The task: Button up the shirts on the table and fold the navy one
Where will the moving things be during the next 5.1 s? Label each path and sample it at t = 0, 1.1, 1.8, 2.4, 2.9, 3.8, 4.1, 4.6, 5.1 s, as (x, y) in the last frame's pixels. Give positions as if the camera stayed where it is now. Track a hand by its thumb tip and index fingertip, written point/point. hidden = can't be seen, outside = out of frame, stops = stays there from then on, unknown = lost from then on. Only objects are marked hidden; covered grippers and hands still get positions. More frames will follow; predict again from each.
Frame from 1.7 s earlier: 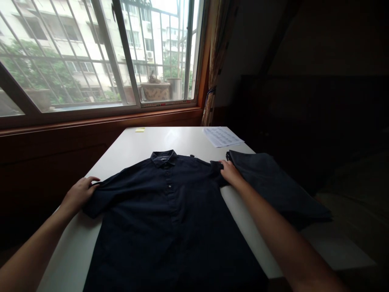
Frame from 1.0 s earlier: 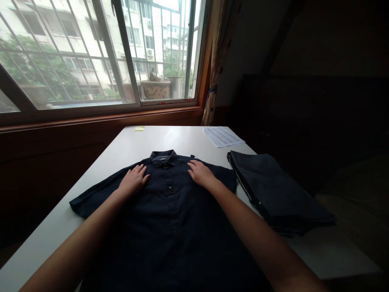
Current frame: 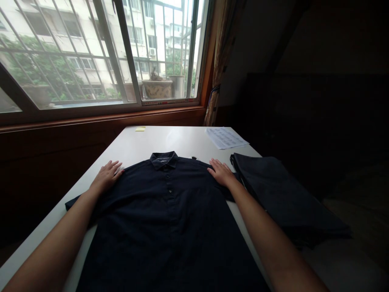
navy short-sleeved shirt: (170, 219) (171, 219) (171, 219) (170, 217) (169, 214) (170, 213) (168, 215) (169, 221) (166, 228)
left hand: (122, 171)/(122, 164) (115, 179)/(115, 176) (115, 179)/(115, 176) (113, 169)/(112, 170) (153, 171)/(154, 166) (111, 172)/(113, 163) (98, 195)/(98, 188) (97, 255)/(104, 229) (104, 241)/(111, 222)

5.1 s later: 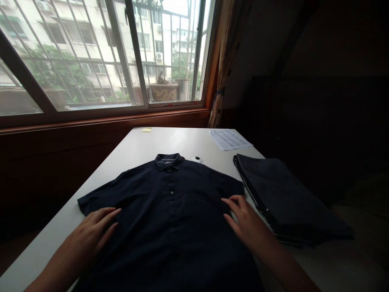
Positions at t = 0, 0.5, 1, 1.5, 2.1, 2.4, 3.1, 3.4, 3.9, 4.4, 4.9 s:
left hand: (116, 227)/(122, 212) (116, 198)/(117, 185) (93, 188)/(93, 188) unknown
right hand: (227, 214)/(222, 200) (202, 194)/(203, 181) (217, 186)/(220, 176) (218, 185)/(220, 175) (218, 181)/(221, 172) (219, 182)/(223, 173) (180, 168)/(182, 162) (187, 168)/(189, 161) (195, 171)/(197, 163) (204, 172)/(205, 165) (218, 175)/(219, 167)

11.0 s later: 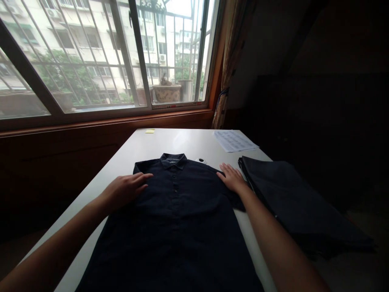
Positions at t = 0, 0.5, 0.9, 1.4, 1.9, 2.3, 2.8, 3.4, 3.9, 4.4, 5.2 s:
navy short-sleeved shirt: (176, 219) (175, 219) (174, 217) (171, 212) (172, 209) (172, 210) (172, 211) (171, 213) (171, 215) (171, 217) (171, 220)
left hand: (146, 186)/(151, 175) (118, 212)/(122, 193) (119, 206)/(123, 193) (117, 203)/(122, 196) (111, 206)/(117, 199) (111, 207)/(119, 198) (103, 210)/(114, 202) (114, 214)/(122, 210) (148, 182)/(148, 172) (152, 173)/(153, 164) (111, 213)/(119, 198)
right hand: (218, 173)/(221, 166) (219, 173)/(220, 166) (179, 167)/(176, 164) (142, 170)/(139, 163) (147, 163)/(144, 164) (141, 165)/(138, 161) (139, 178)/(137, 171) (143, 203)/(137, 190) (147, 220)/(142, 201) (148, 230)/(142, 209) (150, 227)/(144, 208)

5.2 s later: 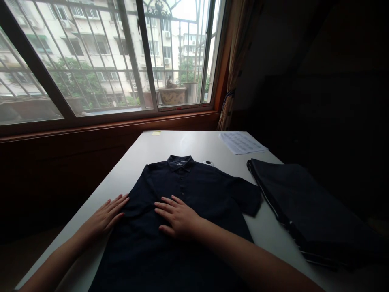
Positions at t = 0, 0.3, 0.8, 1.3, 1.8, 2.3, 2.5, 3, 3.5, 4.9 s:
left hand: (122, 214)/(129, 199) (117, 214)/(125, 201) (119, 221)/(123, 204) (118, 216)/(125, 211) (117, 211)/(127, 204) (156, 183)/(153, 174) (157, 178)/(154, 168) (157, 178)/(155, 168) (187, 189)/(192, 180) (213, 173)/(208, 166)
right hand: (160, 230)/(154, 210) (161, 228)/(155, 210) (161, 227)/(157, 209) (162, 227)/(156, 210) (161, 227)/(156, 209) (161, 226)/(156, 209) (162, 227)/(156, 209) (203, 191)/(198, 181) (242, 185)/(244, 181) (208, 206)/(199, 192)

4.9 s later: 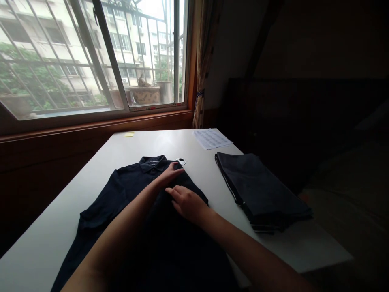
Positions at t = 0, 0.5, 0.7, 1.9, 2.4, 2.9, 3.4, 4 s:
left hand: (182, 170)/(179, 163) (182, 168)/(183, 159) (183, 167)/(184, 159) (172, 184)/(177, 173) (190, 177)/(193, 169) (190, 180)/(195, 171) (181, 176)/(182, 167) (178, 189)/(178, 179)
right hand: (175, 201)/(166, 190) (194, 208)/(190, 193) (196, 208)/(191, 198) (196, 208)/(193, 210) (204, 212)/(200, 212) (191, 211)/(188, 198) (195, 229)/(189, 209) (206, 218)/(196, 206)

